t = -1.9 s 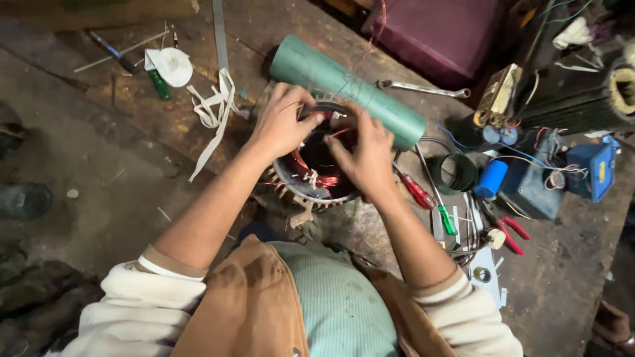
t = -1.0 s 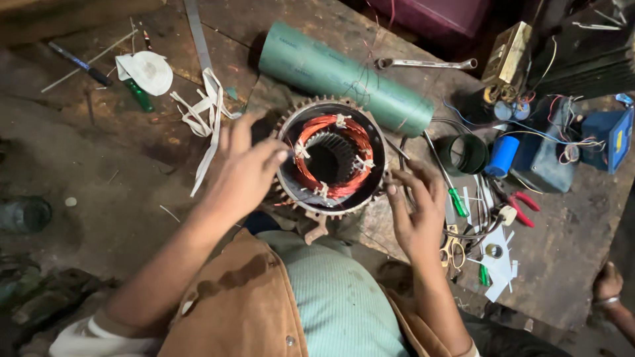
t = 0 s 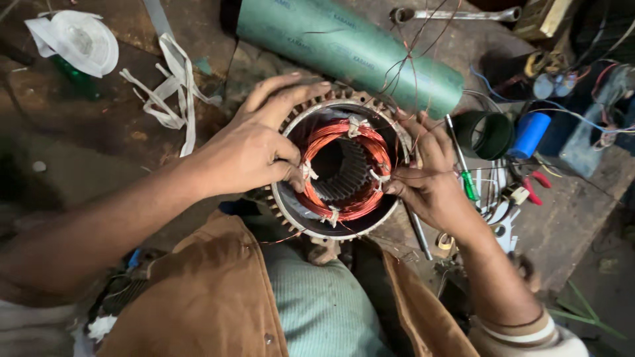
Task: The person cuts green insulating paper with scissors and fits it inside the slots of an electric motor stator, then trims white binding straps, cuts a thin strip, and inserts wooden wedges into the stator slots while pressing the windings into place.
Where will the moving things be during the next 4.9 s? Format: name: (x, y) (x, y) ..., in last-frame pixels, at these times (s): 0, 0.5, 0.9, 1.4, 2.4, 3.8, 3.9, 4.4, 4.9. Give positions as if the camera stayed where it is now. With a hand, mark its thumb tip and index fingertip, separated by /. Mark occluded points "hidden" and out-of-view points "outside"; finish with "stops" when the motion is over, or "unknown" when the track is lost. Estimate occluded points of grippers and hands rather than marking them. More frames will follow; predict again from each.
green insulating paper strip: (483, 135) (483, 135) (483, 135) (483, 135) (483, 135) (488, 139) (499, 152) (439, 253) (439, 237)
left hand: (294, 180)/(300, 170) (305, 175)/(302, 163) (301, 179)/(297, 163) (338, 245)/(332, 195) (352, 244)/(336, 200) (317, 270)/(316, 261) (351, 278)/(350, 260) (439, 321)/(435, 294) (424, 294)/(441, 272)
right hand: (384, 193)/(387, 176) (380, 192)/(382, 180) (378, 192)/(386, 185) (362, 223)/(386, 194) (350, 124)/(360, 112) (497, 153)/(505, 146) (511, 177)/(517, 177) (426, 272)/(438, 269) (398, 274)/(431, 240)

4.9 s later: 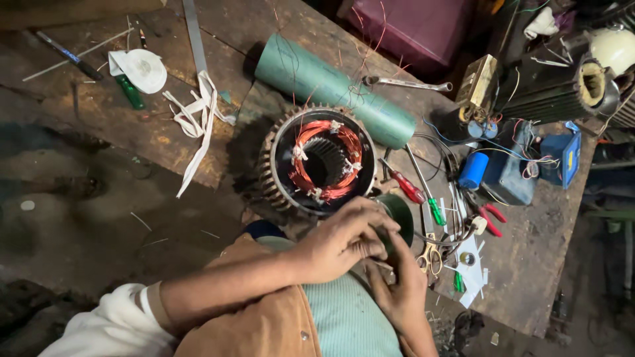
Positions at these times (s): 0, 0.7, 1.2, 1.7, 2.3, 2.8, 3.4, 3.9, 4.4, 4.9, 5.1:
green insulating paper strip: (395, 218) (404, 218) (372, 206) (377, 173) (377, 171) (373, 161) (370, 158) (371, 151) (370, 149) stops
left hand: (382, 249)/(392, 225) (342, 257)/(348, 225) (305, 222)/(315, 211) (323, 197)/(336, 184) (317, 196)/(335, 184) (302, 201)/(321, 188) (281, 183)/(297, 173) (284, 179)/(299, 165) (286, 185)/(298, 176) (277, 193)/(298, 171) (280, 191)/(300, 173)
right hand: (366, 267)/(392, 230) (449, 255)/(456, 244) (372, 242)/(362, 218) (401, 188)/(403, 175) (384, 192)/(377, 183) (375, 200)/(361, 181) (359, 200)/(349, 190) (365, 197)/(353, 180) (365, 202)/(353, 189) (329, 202)/(319, 184) (334, 203)/(325, 187)

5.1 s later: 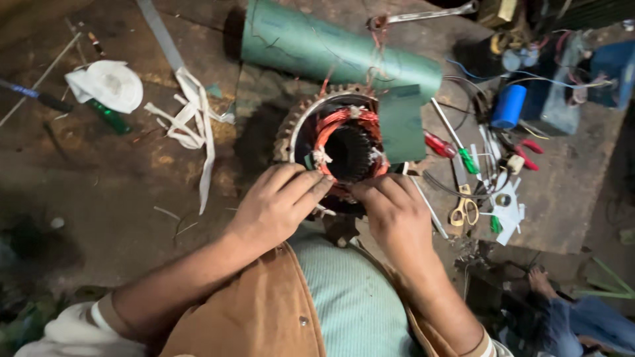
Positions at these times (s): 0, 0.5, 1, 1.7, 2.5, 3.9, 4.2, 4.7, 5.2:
green insulating paper strip: (402, 131) (404, 130) (402, 126) (531, 251) (530, 215) (443, 199) (439, 176) (473, 134) (495, 149)
brass-handled scissors: (463, 194) (463, 194) (463, 194) (463, 194) (463, 194) (463, 194) (450, 206) (446, 223) (487, 214)
left hand: (310, 201)/(326, 176) (316, 198)/(333, 179) (324, 182)/(329, 170) (477, 239)/(506, 234) (483, 231)/(465, 226) (458, 203)/(444, 211) (460, 184)/(450, 185) (497, 142)/(482, 140) (518, 160)/(503, 151)
right hand: (370, 199)/(358, 186) (401, 159)/(403, 155) (407, 157)/(411, 152) (493, 244)/(497, 226) (595, 205)/(558, 197) (480, 225)/(468, 212) (458, 221)/(467, 210) (457, 253)/(450, 250) (515, 262)/(469, 251)

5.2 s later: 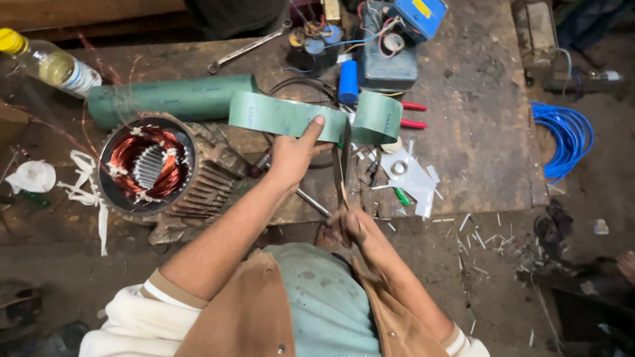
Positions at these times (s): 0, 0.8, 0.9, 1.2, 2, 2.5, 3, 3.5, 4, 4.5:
green insulating paper strip: (296, 119) (301, 95) (297, 93) (295, 122) (255, 179) (249, 206) (258, 226) (305, 196) (313, 188) (305, 186)
brass-handled scissors: (343, 183) (350, 155) (352, 146) (361, 146) (328, 190) (312, 209) (311, 214) (331, 168) (347, 171) (331, 167)
left hand: (316, 120)/(318, 118) (326, 92)/(332, 97) (328, 95)/(331, 100) (326, 136)/(328, 136) (265, 154)/(281, 156) (269, 189)/(291, 181) (287, 213)/(305, 209) (316, 244)/(323, 251) (305, 169)/(294, 145) (308, 176)/(318, 173)
right hand: (351, 218)/(331, 225) (341, 181)/(336, 194) (344, 169)/(339, 184) (347, 178)/(341, 184) (343, 234)/(347, 215) (345, 256)/(356, 231) (336, 255)/(350, 226) (350, 216)/(336, 211) (329, 211)/(335, 205) (320, 215)/(322, 206)

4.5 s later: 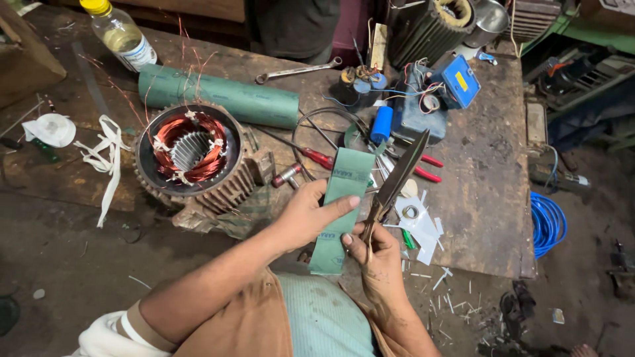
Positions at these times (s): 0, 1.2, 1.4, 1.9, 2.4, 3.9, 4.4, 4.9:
green insulating paper strip: (340, 208) (338, 200) (336, 204) (325, 240) (342, 185) (339, 106) (338, 111) (354, 149)
brass-handled scissors: (385, 196) (383, 194) (386, 195) (355, 211) (418, 182) (346, 222) (345, 215) (347, 243)
left hand: (352, 200)/(358, 199) (348, 186)/(350, 185) (342, 190)/(344, 191) (302, 229)/(317, 214) (338, 189)/(340, 181) (331, 116)/(327, 129) (333, 130)/(330, 136) (346, 154)/(345, 160)
right hand: (346, 239)/(348, 232) (341, 238)/(346, 231) (350, 238)/(353, 234) (365, 249)/(360, 242) (396, 217)/(392, 207) (339, 276)/(326, 259) (332, 268)/(334, 268) (331, 257)/(337, 264)

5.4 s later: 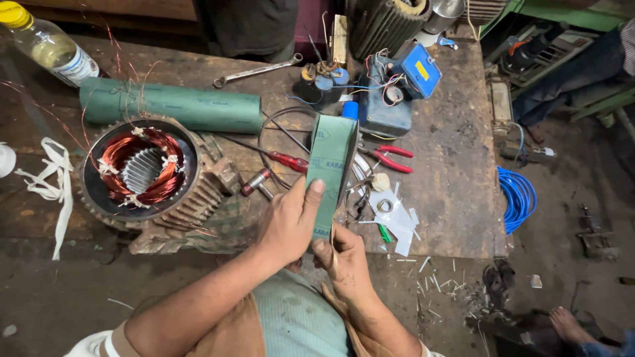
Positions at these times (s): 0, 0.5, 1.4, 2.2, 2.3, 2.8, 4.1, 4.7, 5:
green insulating paper strip: (329, 171) (313, 192) (281, 232) (338, 220) (324, 225) (290, 246) (231, 204) (35, 239) (6, 230)
green insulating paper strip: hidden hidden hidden hidden hidden hidden (278, 264) (198, 176) (168, 171)
brass-handled scissors: (335, 220) (325, 218) (344, 227) (376, 198) (365, 205) (323, 219) (345, 222) (280, 202) (227, 185)
left hand: (319, 182)/(318, 188) (317, 142)/(304, 135) (321, 190)/(316, 182) (317, 236)/(318, 223) (302, 193)/(300, 183) (304, 195)/(302, 185) (270, 250)/(280, 249) (55, 225)/(32, 214) (37, 214)/(18, 201)
right hand: (315, 241)/(310, 239) (303, 248)/(302, 248) (338, 270)/(352, 272) (341, 239)/(340, 239) (331, 246)/(334, 247) (309, 273)/(319, 259) (348, 219)/(342, 202) (227, 189)/(206, 180) (197, 180)/(178, 171)

